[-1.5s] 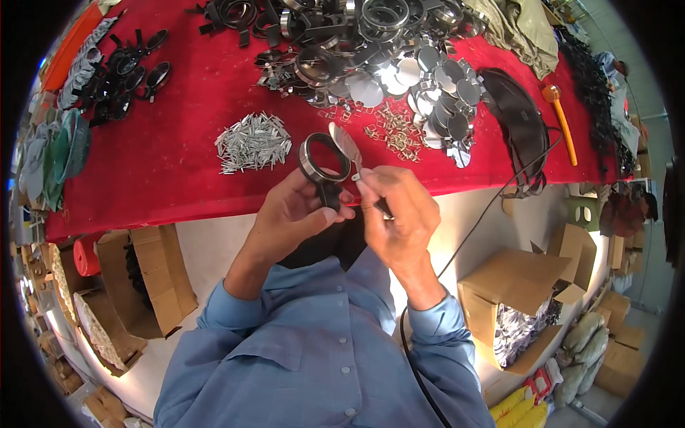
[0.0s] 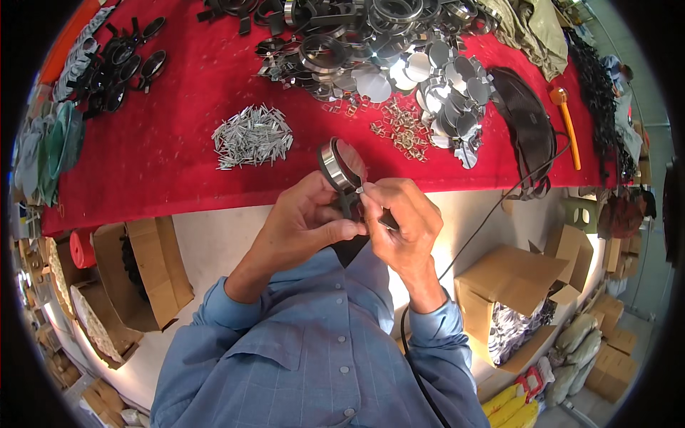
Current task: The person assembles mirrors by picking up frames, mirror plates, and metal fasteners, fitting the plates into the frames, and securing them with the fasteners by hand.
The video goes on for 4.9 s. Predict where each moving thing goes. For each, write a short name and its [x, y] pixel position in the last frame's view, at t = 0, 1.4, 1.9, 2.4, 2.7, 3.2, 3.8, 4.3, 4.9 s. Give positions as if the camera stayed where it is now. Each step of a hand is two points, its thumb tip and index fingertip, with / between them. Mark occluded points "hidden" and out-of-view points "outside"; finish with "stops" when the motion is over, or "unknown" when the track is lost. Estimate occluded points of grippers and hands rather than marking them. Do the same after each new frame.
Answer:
black and chrome ring frame with handle: [337, 169] [338, 199] [334, 185] [288, 155] [287, 153] [289, 153] [286, 153] [289, 152] [294, 158]
round mirror plate with tab: [350, 162] [340, 199] [334, 182] [289, 150] [288, 148] [290, 149] [286, 148] [289, 146] [294, 150]
small dark metal hand tool: [389, 219] [396, 207] [384, 181] [371, 149] [372, 144] [375, 151] [392, 166] [384, 180] [371, 202]
small brass wire spring: hidden hidden hidden hidden hidden [348, 143] [345, 157] [348, 165] [319, 184]
left hand: [355, 228]/[357, 185] [327, 213]/[345, 197] [320, 218]/[336, 194] [273, 183]/[283, 165] [270, 183]/[281, 166] [273, 183]/[283, 165] [272, 183]/[283, 163] [273, 181]/[283, 162] [285, 176]/[294, 156]
right hand: [369, 200]/[372, 187] [362, 190]/[355, 176] [352, 168]/[346, 169] [362, 141]/[363, 126] [362, 134]/[360, 118] [358, 148]/[356, 140] [381, 152]/[374, 138] [368, 172]/[354, 160] [334, 186]/[332, 176]

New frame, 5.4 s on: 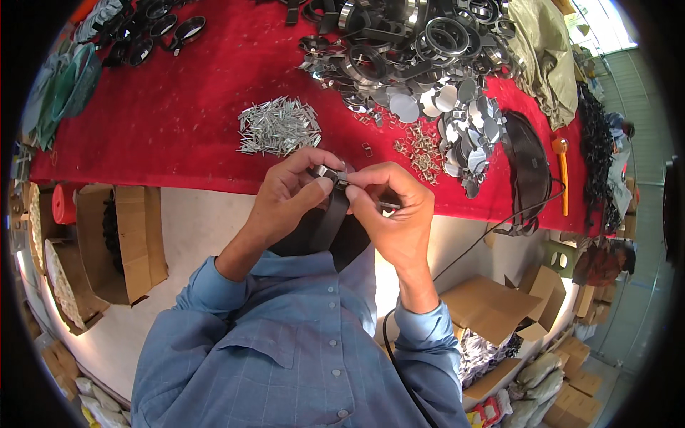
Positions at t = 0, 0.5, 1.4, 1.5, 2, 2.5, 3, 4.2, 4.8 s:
black and chrome ring frame with handle: [332, 182] [265, 208] [244, 175] [248, 174] [302, 174] [303, 173] [294, 169] [300, 165] [299, 165]
round mirror plate with tab: [333, 171] [268, 197] [247, 163] [252, 163] [307, 164] [307, 162] [296, 159] stops
small dark metal hand tool: [389, 205] [337, 173] [334, 168] [339, 170] [366, 205] [357, 201] [350, 200] [345, 210] [343, 215]
thin silver metal pin: hidden hidden [308, 148] [313, 149] [323, 179] [311, 177] [303, 178] [297, 188] [294, 192]
left hand: [325, 180]/[337, 164] [243, 215]/[259, 199] [217, 186]/[230, 163] [222, 186]/[235, 163] [281, 186]/[289, 167] [286, 189]/[292, 167] [278, 185]/[281, 166] [282, 198]/[283, 172] [282, 200]/[282, 171]
right hand: [356, 191]/[357, 182] [313, 163]/[311, 155] [319, 165]/[316, 149] [324, 166]/[321, 148] [331, 186]/[335, 179] [322, 185]/[326, 178] [314, 182]/[318, 177] [308, 193]/[309, 186] [305, 197]/[308, 188]

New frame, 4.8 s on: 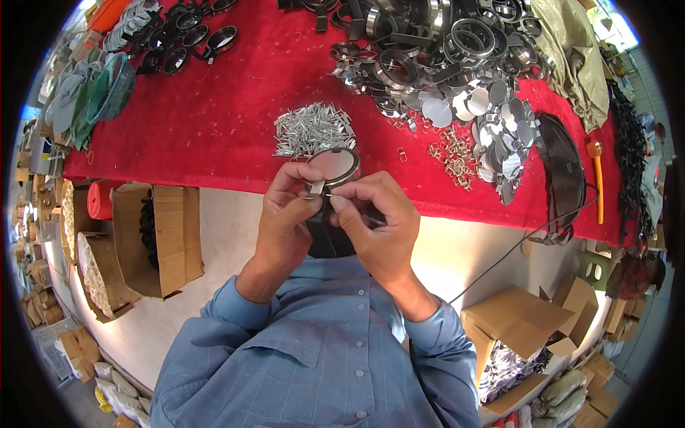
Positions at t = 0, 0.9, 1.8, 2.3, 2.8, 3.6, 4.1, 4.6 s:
black and chrome ring frame with handle: [333, 169] [318, 153] [312, 170] [281, 126] [227, 39] stops
round mirror plate with tab: [333, 164] [318, 149] [316, 171] [282, 120] [228, 37] stops
small dark metal hand tool: [374, 218] [408, 186] [347, 217] [384, 189] [437, 237] [567, 376] hidden hidden
left hand: [315, 202]/[315, 175] [316, 188]/[314, 166] [347, 217]/[340, 195] [302, 167]/[285, 122] [249, 91]/[255, 86] outside outside/[553, 387] outside
right hand: [337, 199]/[340, 191] [387, 185]/[379, 173] [330, 218]/[354, 203] [372, 189]/[375, 166] [458, 230]/[467, 218] [549, 413]/[573, 381] [528, 422]/[547, 423] unknown

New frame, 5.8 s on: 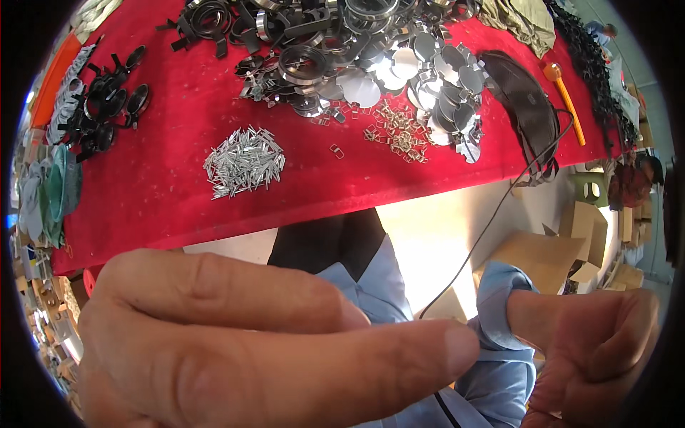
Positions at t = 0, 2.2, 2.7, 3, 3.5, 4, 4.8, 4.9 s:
round mirror plate with tab: hidden hidden hidden hidden [271, 76] [235, 84] stops
black and chrome ring frame with handle: [210, 21] [210, 21] [210, 21] [210, 21] [210, 21] [210, 21] [197, 28] [203, 25]
right hand: outside [545, 209]/[561, 191] [340, 164]/[340, 138] [342, 164]/[342, 149] [341, 167]/[343, 155] [343, 164]/[344, 154] [324, 169]/[328, 158] [325, 170]/[330, 159]

